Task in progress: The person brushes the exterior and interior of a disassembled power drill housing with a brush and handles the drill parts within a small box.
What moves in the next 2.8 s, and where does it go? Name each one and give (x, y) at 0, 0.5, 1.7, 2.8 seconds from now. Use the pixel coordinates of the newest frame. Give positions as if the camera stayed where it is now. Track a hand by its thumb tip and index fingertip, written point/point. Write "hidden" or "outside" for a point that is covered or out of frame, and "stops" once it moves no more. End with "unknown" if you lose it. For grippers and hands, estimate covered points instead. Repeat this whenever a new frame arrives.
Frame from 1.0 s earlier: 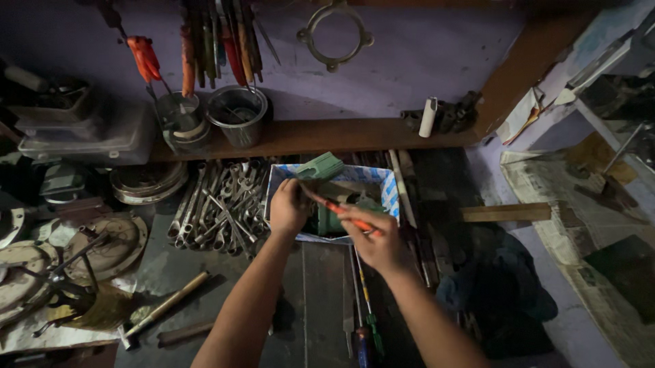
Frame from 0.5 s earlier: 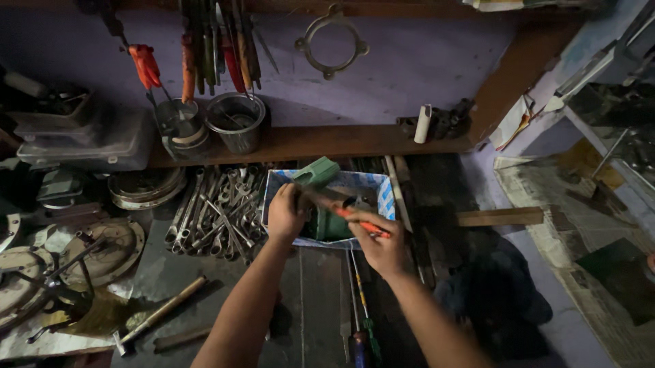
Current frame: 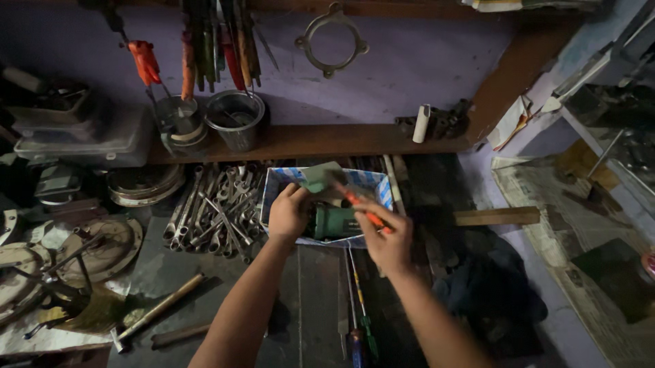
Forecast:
orange-handled brush: (358, 204) (395, 183) (391, 167) (355, 194)
green hollow drill housing: (320, 179) (329, 186) (324, 190) (334, 205)
left hand: (308, 199)/(310, 193) (306, 208)/(315, 200) (307, 211)/(314, 204) (314, 208)/(315, 173)
right hand: (360, 214)/(359, 207) (397, 184)/(398, 178) (391, 179)/(391, 170) (335, 217)/(342, 187)

